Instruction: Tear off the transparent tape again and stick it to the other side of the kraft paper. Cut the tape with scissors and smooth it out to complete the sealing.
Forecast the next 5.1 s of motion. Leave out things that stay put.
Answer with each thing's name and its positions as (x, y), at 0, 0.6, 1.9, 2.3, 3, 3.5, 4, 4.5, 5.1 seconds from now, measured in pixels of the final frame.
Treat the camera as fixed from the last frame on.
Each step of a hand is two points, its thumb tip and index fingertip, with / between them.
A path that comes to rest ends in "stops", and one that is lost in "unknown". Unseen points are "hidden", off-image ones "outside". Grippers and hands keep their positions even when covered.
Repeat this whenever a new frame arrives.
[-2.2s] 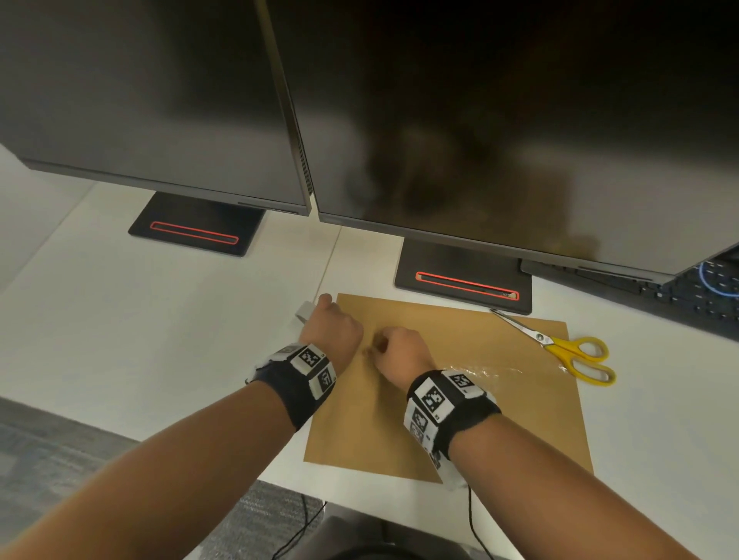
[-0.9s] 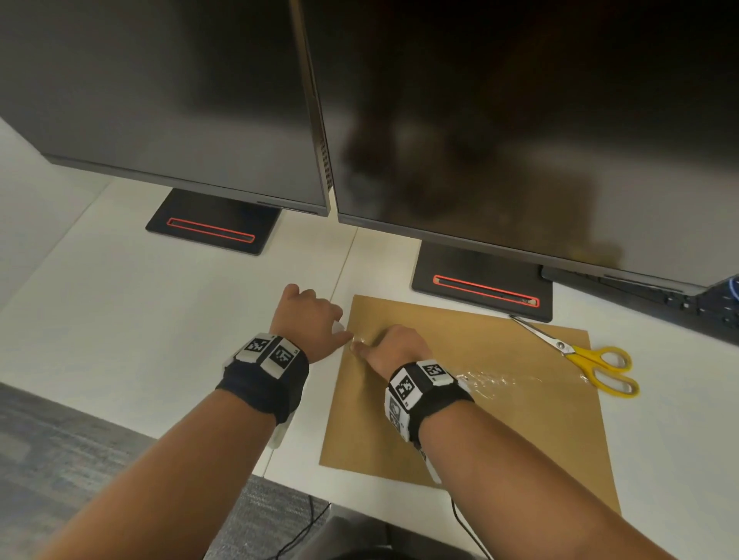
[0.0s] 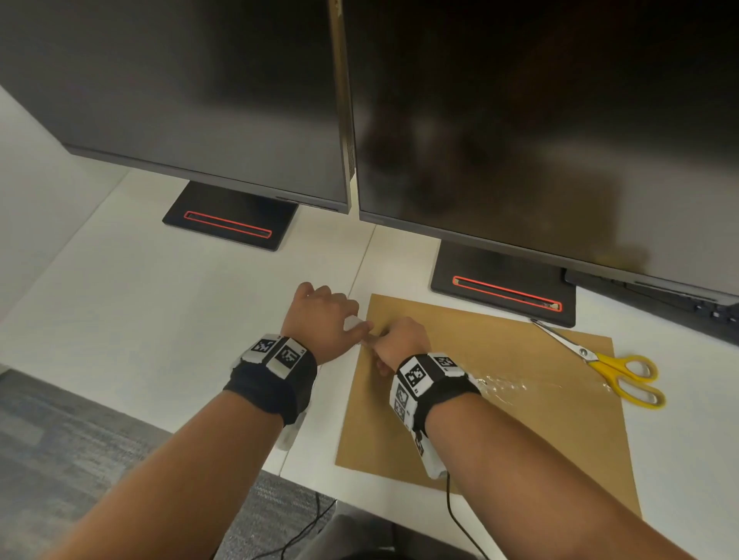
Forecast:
yellow-handled scissors: (604, 363) (604, 363) (605, 375) (596, 372) (436, 359) (409, 358) (404, 357) (400, 362) (399, 363)
left hand: (370, 319)/(349, 318) (352, 321)/(331, 332) (494, 410)/(502, 364) (493, 411)/(499, 364) (335, 353)/(344, 293) (337, 351)/(340, 303) (343, 348)/(346, 301) (346, 350)/(351, 308) (348, 342)/(341, 299)
right hand: (363, 330)/(376, 358) (360, 330)/(377, 357) (601, 384)/(591, 358) (603, 387)/(590, 354) (451, 384)/(430, 343) (425, 361)/(398, 339) (426, 357)/(393, 336) (418, 364)/(389, 342) (420, 368)/(392, 344)

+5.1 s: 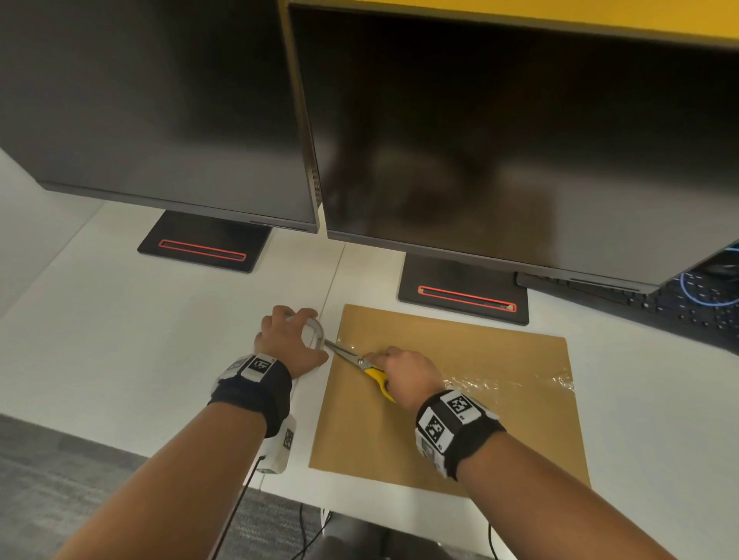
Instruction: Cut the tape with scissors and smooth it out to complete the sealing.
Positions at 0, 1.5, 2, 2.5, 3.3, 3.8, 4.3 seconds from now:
roll of transparent tape: (307, 334) (286, 340) stops
yellow-handled scissors: (372, 369) (441, 421) (438, 434) stops
left hand: (323, 353)/(315, 313) (368, 369)/(363, 326) (403, 376)/(408, 339) (438, 408)/(438, 373) (399, 377)/(372, 337) (380, 345)/(366, 317) (360, 335)/(349, 316)
right hand: (391, 371)/(364, 352) (466, 424)/(436, 403) (462, 420)/(447, 390) (456, 406)/(449, 398) (458, 404)/(451, 394) stops

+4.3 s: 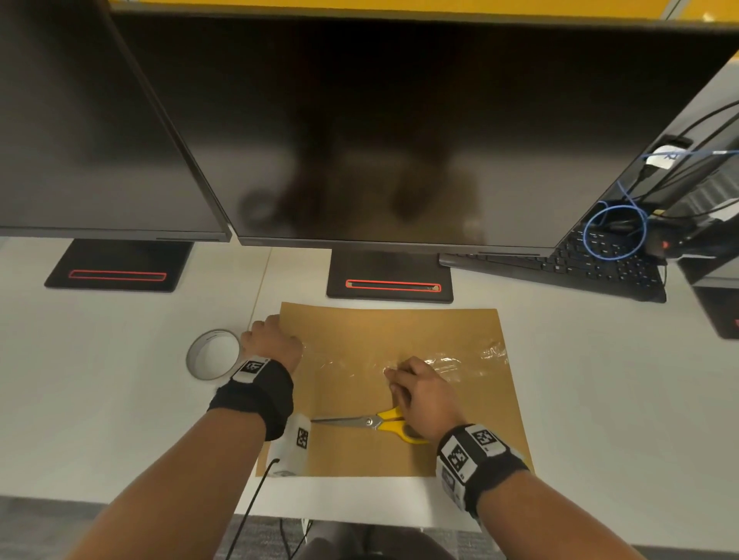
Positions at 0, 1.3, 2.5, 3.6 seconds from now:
yellow-handled scissors: (385, 421) (385, 421) (385, 421) (473, 378)
left hand: (290, 337)/(279, 320) (327, 349)/(322, 310) (398, 369)/(379, 347) (399, 357)/(387, 331)
right hand: (395, 387)/(385, 377) (396, 385)/(385, 377) (485, 358)/(478, 351) (476, 396)/(484, 380)

